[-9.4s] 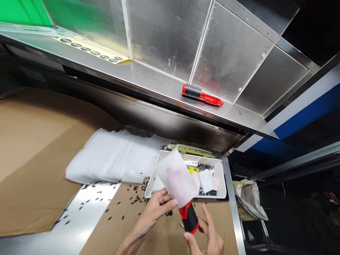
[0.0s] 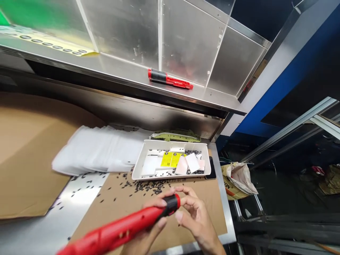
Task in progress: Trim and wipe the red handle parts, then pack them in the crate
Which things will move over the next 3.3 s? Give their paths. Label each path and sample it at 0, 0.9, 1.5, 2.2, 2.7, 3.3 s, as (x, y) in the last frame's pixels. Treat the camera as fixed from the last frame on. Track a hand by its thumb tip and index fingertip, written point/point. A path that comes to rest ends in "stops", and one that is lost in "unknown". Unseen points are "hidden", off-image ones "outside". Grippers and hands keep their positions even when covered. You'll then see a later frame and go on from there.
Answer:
red and black handle part: (127, 227) (153, 191) (149, 177) (156, 182) (154, 181) (155, 180)
left hand: (166, 214)/(163, 206) (157, 193)/(151, 183) (156, 181)/(152, 166) (159, 184)/(157, 173) (160, 186)/(155, 172) (159, 183)/(157, 169)
right hand: (175, 219)/(169, 211) (162, 214)/(161, 211) (175, 204)/(169, 189) (164, 212)/(162, 199) (167, 212)/(165, 188) (176, 207)/(178, 199)

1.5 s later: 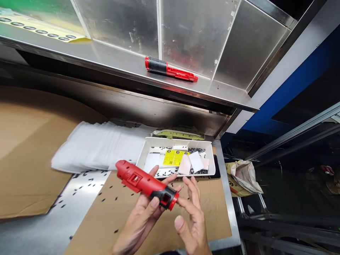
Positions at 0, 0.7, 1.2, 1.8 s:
red and black handle part: (147, 185) (156, 188) (153, 188) (154, 186)
left hand: (155, 190)/(152, 168) (158, 194)/(157, 175) (160, 194)/(156, 174) (159, 192)/(157, 171)
right hand: (177, 220)/(170, 198) (165, 224)/(162, 209) (167, 228)/(166, 196) (178, 220)/(181, 209)

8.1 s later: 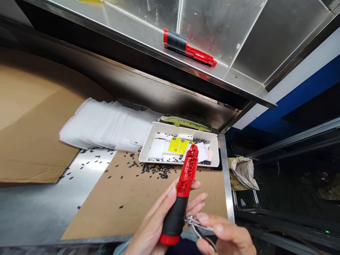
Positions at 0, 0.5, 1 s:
red and black handle part: (182, 193) (183, 191) (177, 186)
left hand: (174, 184)/(191, 180) (177, 184)/(189, 177) (174, 179)/(179, 172)

